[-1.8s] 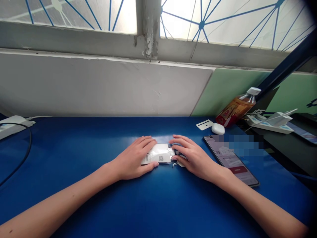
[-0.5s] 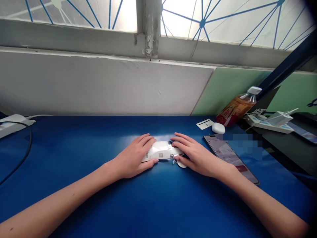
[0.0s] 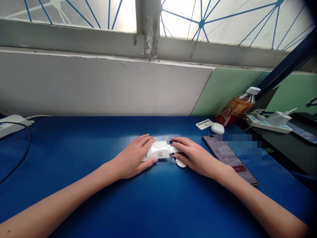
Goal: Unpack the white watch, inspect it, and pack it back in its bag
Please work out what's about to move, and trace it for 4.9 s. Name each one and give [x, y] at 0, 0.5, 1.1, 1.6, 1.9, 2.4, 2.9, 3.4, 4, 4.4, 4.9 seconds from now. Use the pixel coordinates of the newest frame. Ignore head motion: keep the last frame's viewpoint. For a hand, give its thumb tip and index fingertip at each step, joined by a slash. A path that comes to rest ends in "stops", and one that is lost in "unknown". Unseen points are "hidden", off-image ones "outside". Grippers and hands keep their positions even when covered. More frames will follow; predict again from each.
white wristwatch: [175, 149] [192, 125] [185, 131] [186, 120] [168, 129] [165, 132] [166, 132] [166, 131] [166, 131] [167, 126] [169, 128]
clear plastic bag with white insert and round tag: [158, 151] [159, 152] [149, 145] stops
left hand: [156, 160]/[158, 142] [156, 162]/[158, 141] [155, 152]/[155, 123] [174, 139]/[177, 149] [174, 142]/[181, 153] [171, 146]/[180, 156] [171, 145]/[181, 155] [169, 145]/[180, 158] [169, 146]/[180, 158] [171, 141]/[176, 146] [171, 144]/[178, 151]
right hand: [176, 155]/[170, 148] [198, 127]/[192, 120] [191, 136]/[186, 126] [166, 123]/[177, 124] [168, 109]/[160, 124] [165, 116]/[150, 120] [164, 118]/[149, 124] [169, 113]/[149, 124] [169, 113]/[149, 125] [170, 113]/[155, 117] [163, 121]/[154, 120]

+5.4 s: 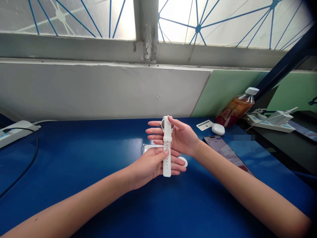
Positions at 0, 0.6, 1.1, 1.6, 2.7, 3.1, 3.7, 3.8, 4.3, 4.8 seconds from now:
white wristwatch: [167, 132] [176, 125] [169, 131] [167, 132] [167, 134] [168, 134] [167, 134] [167, 134] [168, 133] [176, 145]
left hand: [173, 149]/[180, 156] [158, 131]/[179, 145] [169, 141]/[173, 139] [171, 144]/[174, 147] [172, 143]/[177, 153] [171, 143]/[179, 154] [171, 141]/[177, 154] [172, 142]/[177, 154] [172, 141]/[177, 150] [168, 151]/[173, 147]
right hand: [166, 118]/[150, 124] [179, 113]/[175, 115] [170, 112]/[164, 123] [164, 116]/[157, 125] [167, 115]/[152, 122] [166, 116]/[152, 124] [166, 116]/[152, 123] [166, 116]/[151, 124] [166, 117]/[153, 122] [187, 148]/[177, 137]

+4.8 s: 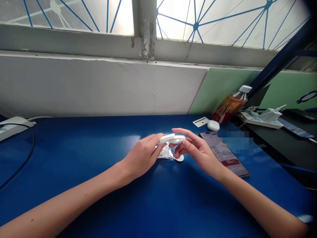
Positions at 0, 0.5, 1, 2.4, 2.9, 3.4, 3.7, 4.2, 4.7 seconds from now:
white wristwatch: [172, 139] [175, 147] [182, 140] [175, 147] hidden hidden hidden hidden hidden
left hand: [165, 145]/[170, 142] [167, 152]/[171, 146] [168, 162]/[165, 138] [166, 158]/[163, 141] [166, 159]/[164, 141] [166, 160]/[163, 139] stops
right hand: [183, 141]/[174, 132] [177, 151]/[174, 144] [185, 140]/[181, 136] [178, 147]/[177, 140] [175, 159]/[169, 145] [176, 156]/[170, 140] [179, 149]/[174, 139] [173, 162]/[166, 145] [173, 160]/[166, 145]

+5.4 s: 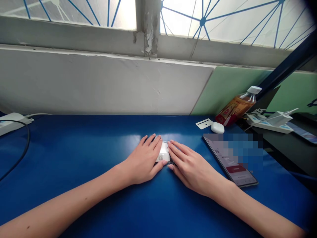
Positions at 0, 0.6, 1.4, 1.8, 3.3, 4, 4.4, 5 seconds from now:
white wristwatch: hidden hidden hidden [179, 140] [168, 151] [169, 151] stops
clear plastic bag with white insert and round tag: [163, 152] [163, 153] [168, 149] [175, 144] [168, 156] [169, 157] [169, 157] [167, 150]
left hand: [167, 162]/[165, 141] [168, 164]/[165, 142] [165, 159]/[168, 140] [163, 155]/[164, 134] [169, 175]/[163, 139] [171, 179]/[163, 139] [170, 177]/[164, 138] [162, 155]/[162, 139]
right hand: [170, 166]/[165, 149] [174, 151]/[166, 147] [180, 146]/[175, 143] [187, 133]/[185, 136] [174, 173]/[168, 140] [178, 173]/[172, 139] [178, 170]/[172, 138] [178, 155]/[173, 143]

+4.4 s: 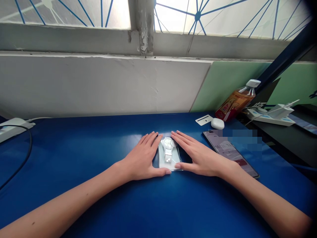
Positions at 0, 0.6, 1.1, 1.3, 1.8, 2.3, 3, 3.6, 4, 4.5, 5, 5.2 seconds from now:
clear plastic bag with white insert and round tag: [168, 154] [167, 148] [165, 149] [166, 149] [167, 149] [167, 149] [167, 149] [167, 149] [165, 144] [166, 148] stops
left hand: [170, 174]/[164, 136] [162, 152]/[161, 137] [164, 160]/[162, 138] [164, 160]/[161, 137] [164, 161]/[161, 138] [164, 161]/[161, 139] [164, 161]/[161, 138] [162, 152]/[161, 140] [161, 152]/[163, 132] [163, 159]/[165, 138] stops
right hand: [178, 167]/[171, 136] [178, 152]/[173, 141] [178, 154]/[171, 137] [179, 155]/[173, 136] [179, 156]/[173, 134] [180, 156]/[173, 135] [181, 156]/[173, 135] [184, 150]/[171, 143] [180, 144]/[177, 144] [179, 152]/[173, 136] [179, 156]/[173, 137] [179, 156]/[173, 137]

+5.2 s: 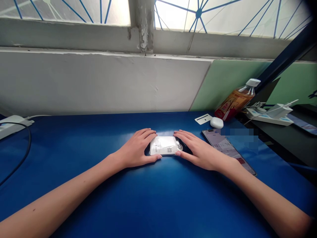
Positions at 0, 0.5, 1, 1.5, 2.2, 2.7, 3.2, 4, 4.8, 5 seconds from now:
left hand: [160, 158]/[160, 136] [161, 158]/[160, 136] [161, 162]/[161, 138] [161, 162]/[162, 140] [160, 160]/[162, 139] [155, 152]/[157, 134] [160, 153]/[159, 135] stops
right hand: [178, 155]/[173, 136] [178, 157]/[172, 134] [178, 148]/[173, 136] [178, 149]/[169, 137] [181, 146]/[168, 139] [180, 143]/[175, 143] [176, 147]/[171, 139] [177, 148]/[175, 144] [180, 148]/[178, 144] [176, 151]/[172, 143]

